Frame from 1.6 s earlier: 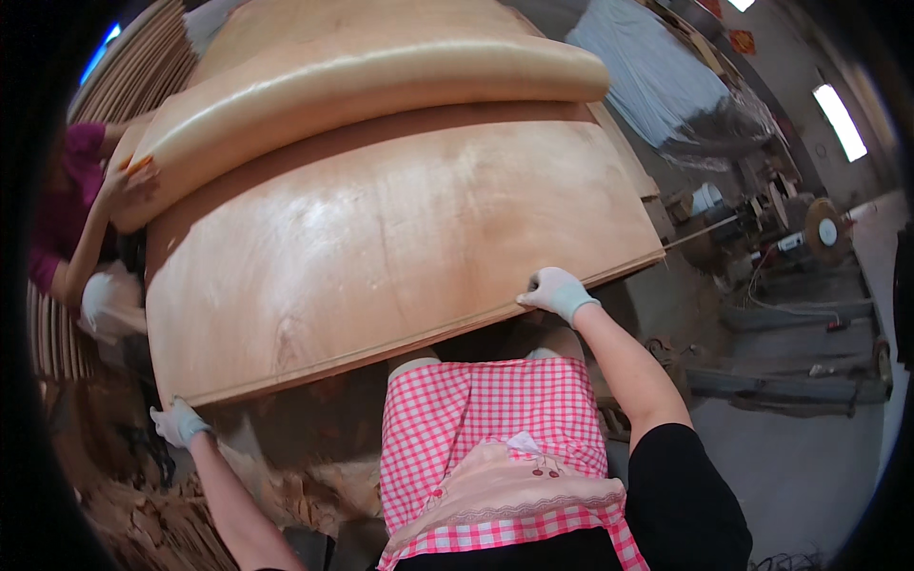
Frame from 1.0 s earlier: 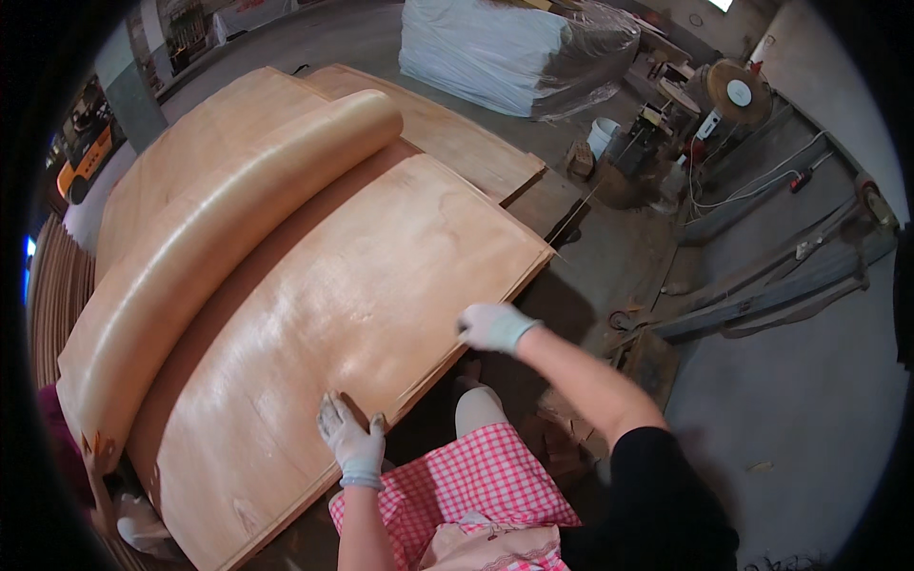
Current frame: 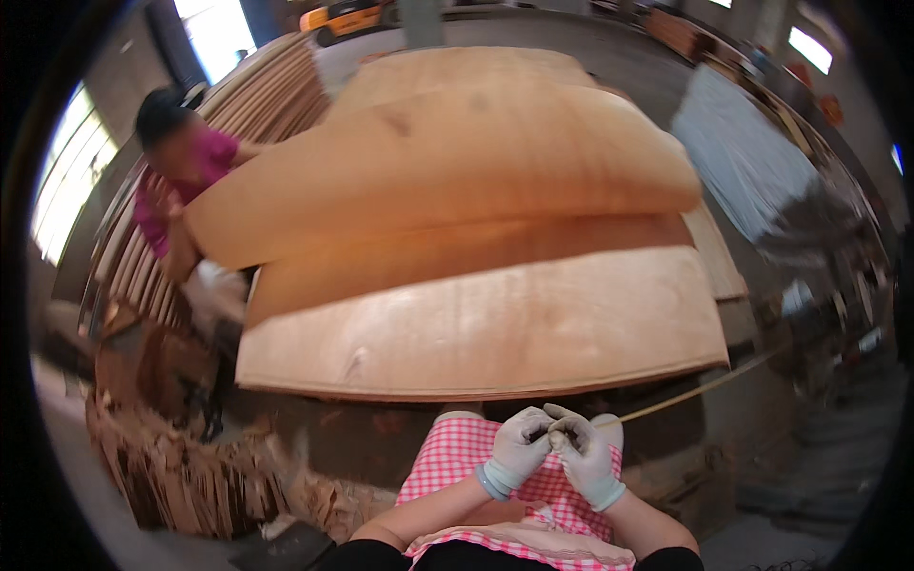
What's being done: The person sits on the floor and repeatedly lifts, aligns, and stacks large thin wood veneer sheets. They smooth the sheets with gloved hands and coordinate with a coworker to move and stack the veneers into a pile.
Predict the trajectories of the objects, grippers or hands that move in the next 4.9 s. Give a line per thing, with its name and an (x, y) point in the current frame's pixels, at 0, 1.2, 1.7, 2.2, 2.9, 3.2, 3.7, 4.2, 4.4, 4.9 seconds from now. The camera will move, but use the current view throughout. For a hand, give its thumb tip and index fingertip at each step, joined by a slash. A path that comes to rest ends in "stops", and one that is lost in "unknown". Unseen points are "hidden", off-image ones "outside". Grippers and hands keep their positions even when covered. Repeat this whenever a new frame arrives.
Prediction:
thin brown veneer tape: (657, 407) (366, 392) (438, 394) (567, 385) (602, 376) (661, 401) (446, 404) (401, 397) (411, 398) (564, 384)
left hand: (552, 433)/(555, 427) (256, 379)/(254, 383) (257, 373)/(233, 378) (542, 382)/(524, 341) (531, 381)/(516, 344) (576, 429)/(576, 413) (349, 391)/(344, 396) (259, 379)/(256, 380) (240, 384)/(236, 383) (549, 379)/(531, 335)
right hand: (550, 439)/(550, 417) (549, 386)/(560, 389) (590, 386)/(606, 384) (584, 380)/(587, 378) (715, 348)/(716, 353) (579, 425)/(580, 407) (583, 416)/(583, 414) (594, 384)/(608, 379) (579, 378)/(595, 374) (571, 381)/(583, 377)

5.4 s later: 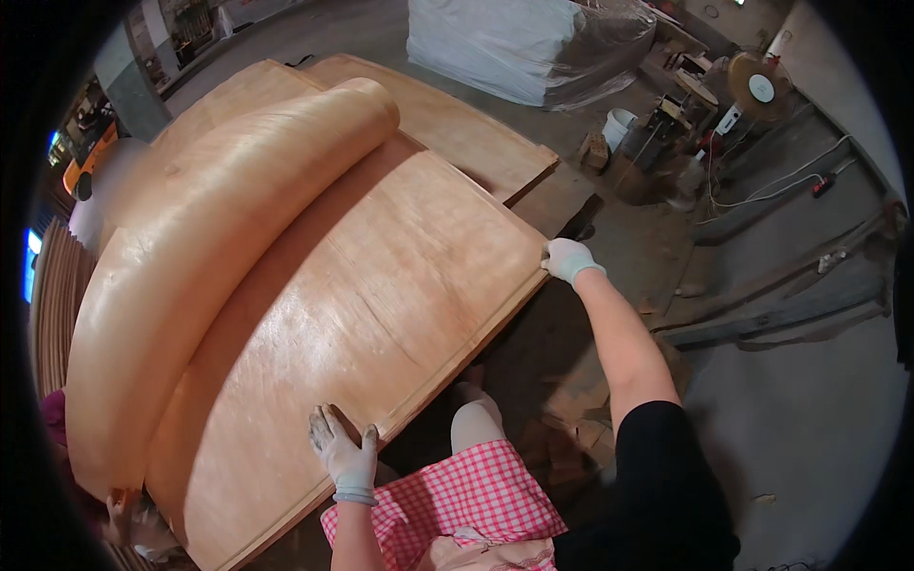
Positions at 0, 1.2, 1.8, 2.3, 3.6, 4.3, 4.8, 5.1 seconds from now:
thin brown veneer tape: (436, 374) (299, 512) (302, 500) (385, 416) (469, 434) (300, 519) (278, 518) (308, 493)
left hand: (370, 431)/(321, 406) (239, 548)/(238, 549) (224, 564)/(221, 563) (353, 427)/(309, 409) (408, 504)/(398, 498) (244, 549)/(242, 555) (219, 553)/(222, 557) (223, 562)/(224, 563)
right hand: (542, 260)/(546, 257) (426, 415)/(426, 411) (410, 395)/(425, 377) (401, 404)/(416, 387) (399, 517)/(393, 501) (420, 436)/(423, 434) (365, 449)/(380, 437) (408, 394)/(422, 379)

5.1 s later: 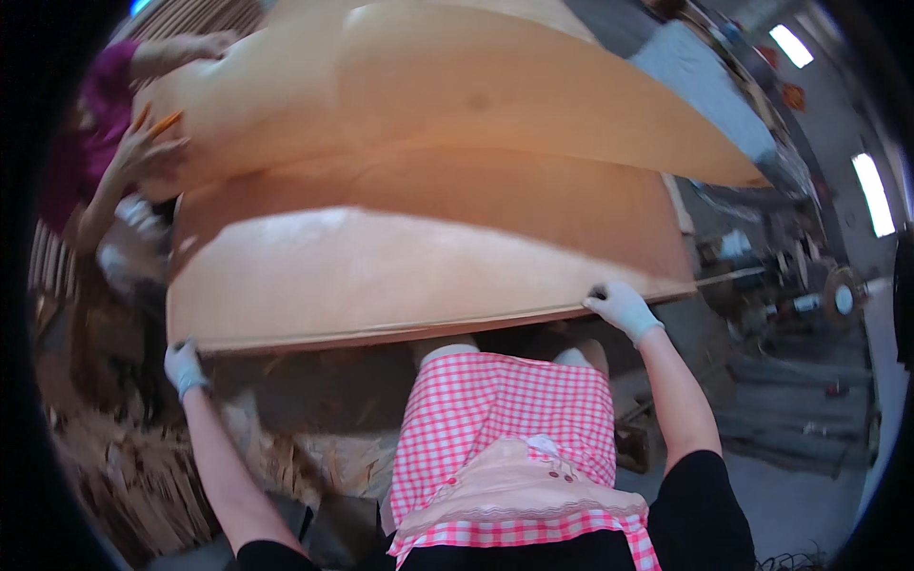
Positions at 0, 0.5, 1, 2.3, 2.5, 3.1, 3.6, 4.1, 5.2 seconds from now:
thin brown veneer tape: (400, 327) (513, 311) (565, 305) (463, 330) (386, 336) (346, 338) (384, 332) (469, 324) (581, 305)
left hand: (181, 341)/(179, 344) (457, 299)/(437, 259) unknown
right hand: (576, 301)/(584, 299) (561, 306)/(569, 302) (668, 292)/(668, 287) (569, 332)/(567, 330) (593, 315)/(593, 316) (555, 315)/(561, 318) (572, 308)/(581, 307) (549, 311)/(561, 309) (678, 296)/(675, 300)

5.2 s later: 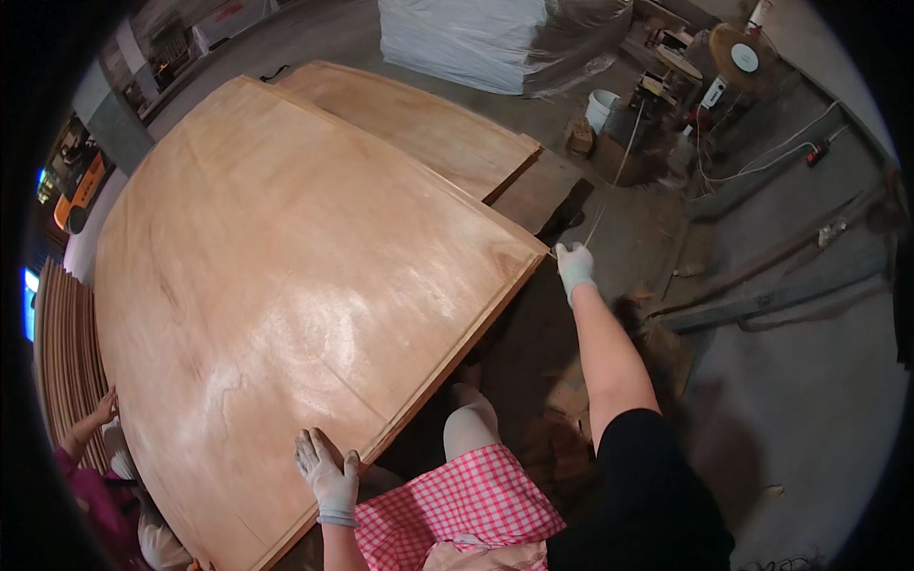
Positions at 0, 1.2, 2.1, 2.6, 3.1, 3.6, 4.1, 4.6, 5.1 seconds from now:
thin brown veneer tape: (428, 383) (435, 368) (407, 411) stops
left hand: (351, 457)/(309, 430) (349, 455)/(307, 428) (357, 452)/(315, 427) (367, 442)/(324, 419) (266, 506)/(241, 515) (239, 546)/(227, 557) (236, 562)/outside (283, 476)/(248, 468) (267, 491)/(236, 488)
right hand: (552, 247)/(557, 250) (533, 278)/(534, 276) (458, 282)/(471, 242) (362, 390)/(350, 347) (354, 424)/(336, 391) (365, 406)/(344, 375) (371, 406)/(348, 376) (358, 416)/(342, 382) (302, 462)/(287, 427)

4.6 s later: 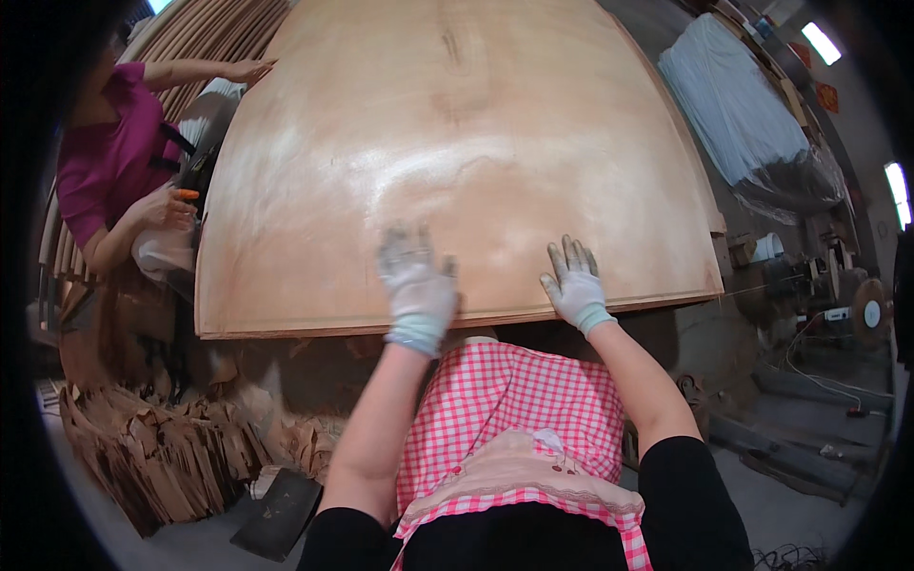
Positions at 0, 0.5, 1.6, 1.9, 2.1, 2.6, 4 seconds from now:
left hand: (435, 263)/(404, 228) (391, 263)/(360, 234) (360, 262)/(338, 238) (351, 265)/(329, 242) (354, 267)/(332, 244) (379, 270)/(351, 249) (345, 418)/(333, 413)
right hand: (543, 276)/(553, 243) (475, 268)/(489, 231) (622, 254)/(639, 239) (670, 253)/(684, 243) (676, 265)/(690, 257) (610, 271)/(625, 244) unknown

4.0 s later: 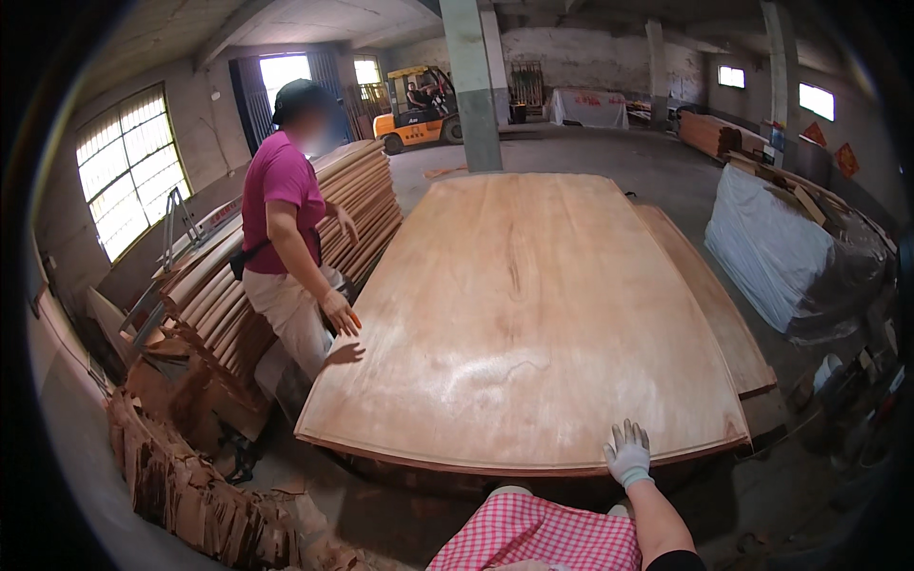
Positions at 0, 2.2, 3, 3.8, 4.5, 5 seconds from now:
left hand: (395, 539)/(386, 536) (388, 545)/(383, 545) (384, 549)/(381, 550) outside (359, 440)/(338, 432) (370, 428)/(354, 419)

